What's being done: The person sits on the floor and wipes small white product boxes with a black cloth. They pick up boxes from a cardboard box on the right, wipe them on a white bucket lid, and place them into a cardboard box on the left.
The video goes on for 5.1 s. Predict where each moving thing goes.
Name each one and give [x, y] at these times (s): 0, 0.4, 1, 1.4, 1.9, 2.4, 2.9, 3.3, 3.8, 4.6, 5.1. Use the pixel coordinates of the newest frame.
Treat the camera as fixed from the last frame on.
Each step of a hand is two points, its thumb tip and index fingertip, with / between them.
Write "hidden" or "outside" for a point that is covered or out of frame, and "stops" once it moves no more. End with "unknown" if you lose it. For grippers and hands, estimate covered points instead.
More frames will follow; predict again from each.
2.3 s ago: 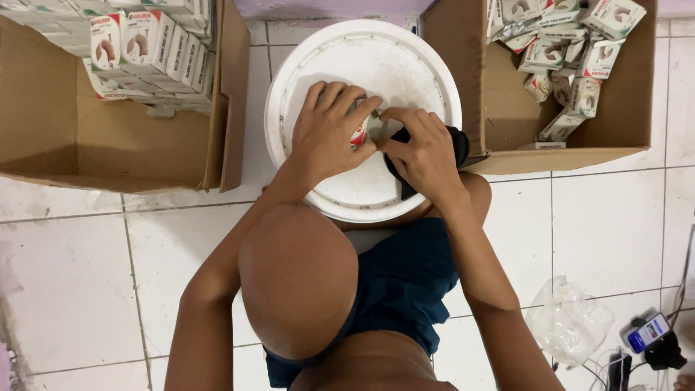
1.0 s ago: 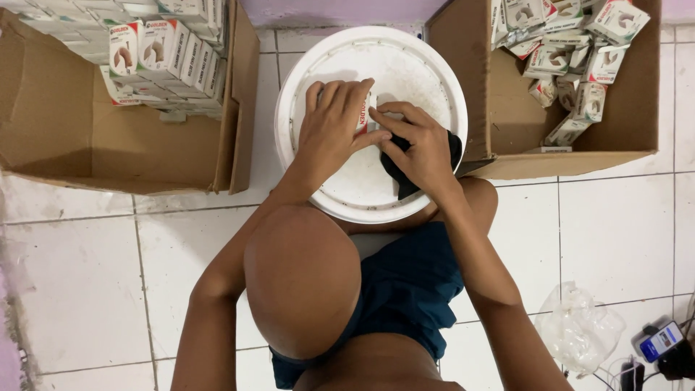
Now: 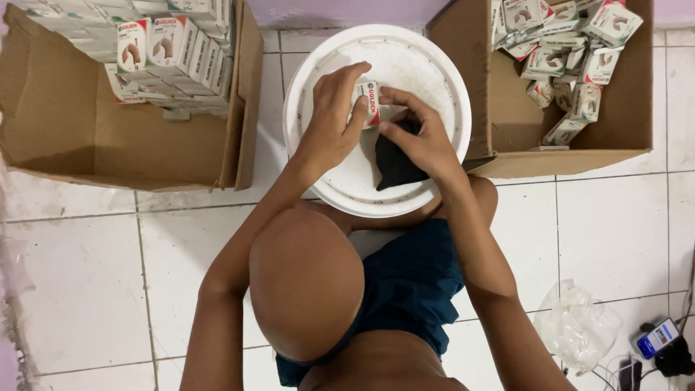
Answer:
black cloth: [404, 152] [406, 109] [381, 93] [371, 119] [362, 88] [358, 98] [351, 92] [355, 95] [384, 86] [381, 108] [362, 129]
left hand: [362, 98]/[369, 72] [350, 138]/[346, 81] [359, 137]/[342, 51] [356, 130]/[342, 54] [362, 136]/[337, 50] [355, 135]/[335, 50] [356, 134]/[333, 49] [352, 134]/[333, 50] [360, 136]/[331, 52] [359, 137]/[330, 53] [354, 129]/[329, 53]
right hand: [386, 121]/[384, 93] [419, 115]/[439, 81] [372, 120]/[358, 95] [358, 137]/[357, 116] [359, 97]/[357, 80] [352, 102]/[352, 93] [352, 105]/[349, 89] [354, 110]/[348, 94] [379, 92]/[381, 79] [376, 116]/[376, 101] [357, 138]/[357, 121]

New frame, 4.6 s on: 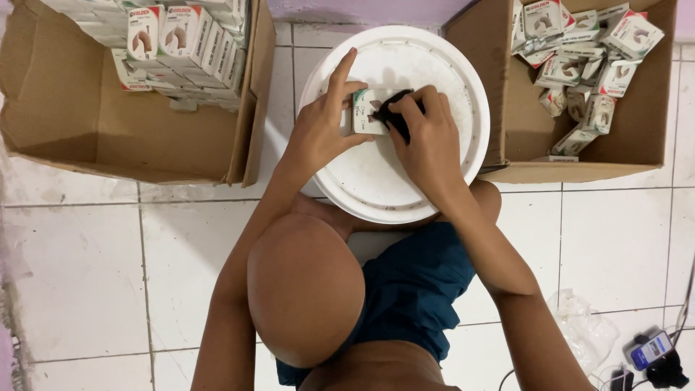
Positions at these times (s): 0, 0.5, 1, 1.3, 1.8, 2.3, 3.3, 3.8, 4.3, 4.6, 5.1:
small white product box: [382, 112] [381, 109] [381, 111] [382, 110] [383, 107] [383, 105] [390, 101] [390, 100] [386, 103] stops
black cloth: [400, 113] [379, 135] [389, 108] [378, 142] [387, 185] [414, 189] stops
left hand: [373, 141]/[352, 54] [369, 133]/[351, 54] [372, 142]/[356, 56] [367, 134]/[356, 56] [366, 136]/[358, 54] [374, 135]/[360, 53] [381, 130]/[365, 48] [382, 130]/[365, 47] [374, 135]/[361, 55] stops
right hand: [393, 121]/[396, 106] [373, 143]/[375, 126] [386, 116]/[390, 98] [373, 149]/[378, 131] [379, 189]/[379, 172] [439, 237]/[454, 184] [615, 184]/[621, 156] unknown

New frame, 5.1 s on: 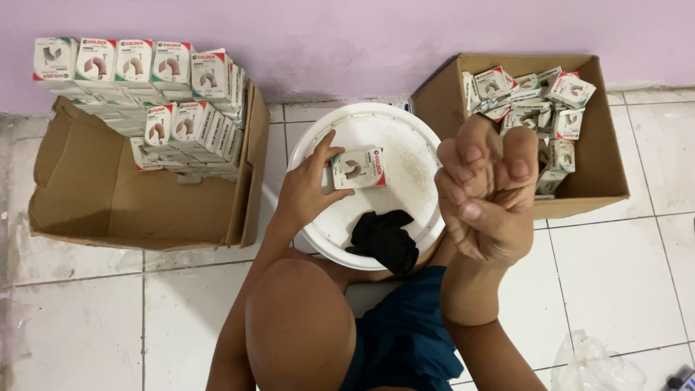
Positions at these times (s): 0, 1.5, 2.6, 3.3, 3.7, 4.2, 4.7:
black cloth: [384, 239] [365, 166] [346, 173] [359, 160] [365, 166] [350, 167] [362, 168]
left hand: [353, 195]/[333, 132] [349, 193]/[338, 129] [339, 192]/[337, 129] [349, 191]/[332, 119] [348, 193]/[339, 129] [347, 193]/[340, 134] [356, 189]/[354, 137]
right hand: [456, 209]/[517, 177] [362, 177]/[357, 160] [344, 193]/[340, 172] [364, 173]/[362, 158] [356, 168]/[357, 156] [349, 185]/[346, 172] [357, 187]/[355, 184]

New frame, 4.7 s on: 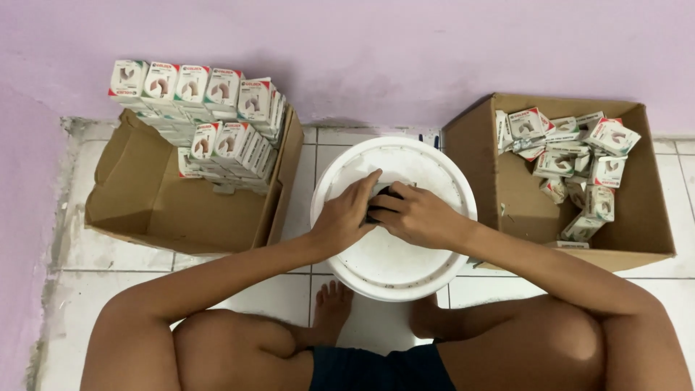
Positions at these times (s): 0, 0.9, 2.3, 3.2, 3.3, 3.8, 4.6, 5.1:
black cloth: [386, 203] [386, 191] [389, 195] [397, 184] [394, 184] [389, 191] [389, 197] [387, 215]
right hand: [378, 220]/[377, 217] [377, 201]/[377, 198] [385, 204]/[385, 202] [395, 195]/[393, 184] [389, 196]/[385, 184] [386, 196]/[386, 179] [386, 199]/[382, 189] [385, 224]/[373, 212]

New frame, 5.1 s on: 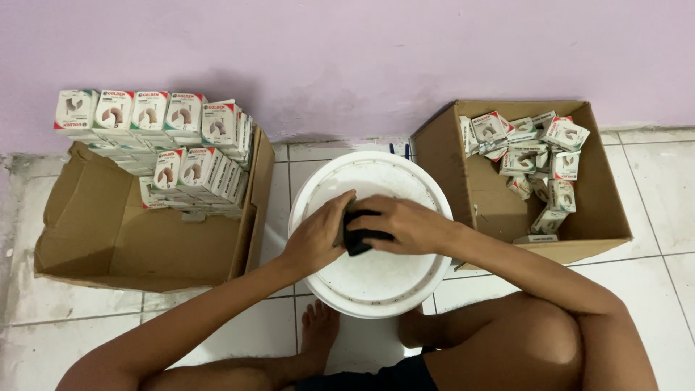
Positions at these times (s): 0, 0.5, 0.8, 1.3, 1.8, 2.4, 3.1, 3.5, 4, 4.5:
black cloth: [365, 231] [364, 219] [358, 232] [366, 215] [382, 209] [370, 228] [371, 222] [371, 216] [367, 232] [362, 233]
right hand: [364, 240]/[350, 230] [364, 233]/[349, 224] [357, 247]/[344, 239] [363, 227]/[354, 216] [394, 222]/[376, 207] [382, 243]/[358, 237] [380, 240]/[362, 224] [368, 236]/[358, 222] [365, 250]/[353, 243] [365, 252]/[349, 247]

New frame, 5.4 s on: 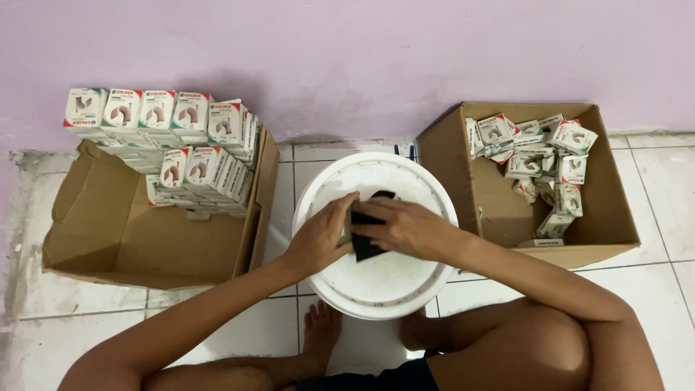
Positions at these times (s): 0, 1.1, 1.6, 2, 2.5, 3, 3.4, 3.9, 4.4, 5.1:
small white product box: [375, 217] [375, 217] [374, 219] [371, 210] [370, 206] [370, 198] [362, 184] stops
black cloth: [371, 226] [359, 238] [374, 219] [380, 251] [393, 276] stops
left hand: [354, 243]/[357, 194] [347, 239]/[356, 193] [353, 242]/[357, 194] [349, 232]/[352, 189] [357, 225]/[363, 182] [366, 220]/[372, 178] [362, 207]/[358, 162] [360, 206]/[357, 163] [359, 205]/[354, 162] [360, 208]/[358, 165]
right hand: [366, 243]/[354, 229] [357, 254]/[341, 245] [372, 230]/[360, 213] [388, 267]/[365, 257] [391, 235]/[383, 228] [394, 217]/[391, 213] [393, 202]/[387, 188] [387, 191]/[385, 185] [390, 190]/[381, 185] [405, 185]/[397, 185]

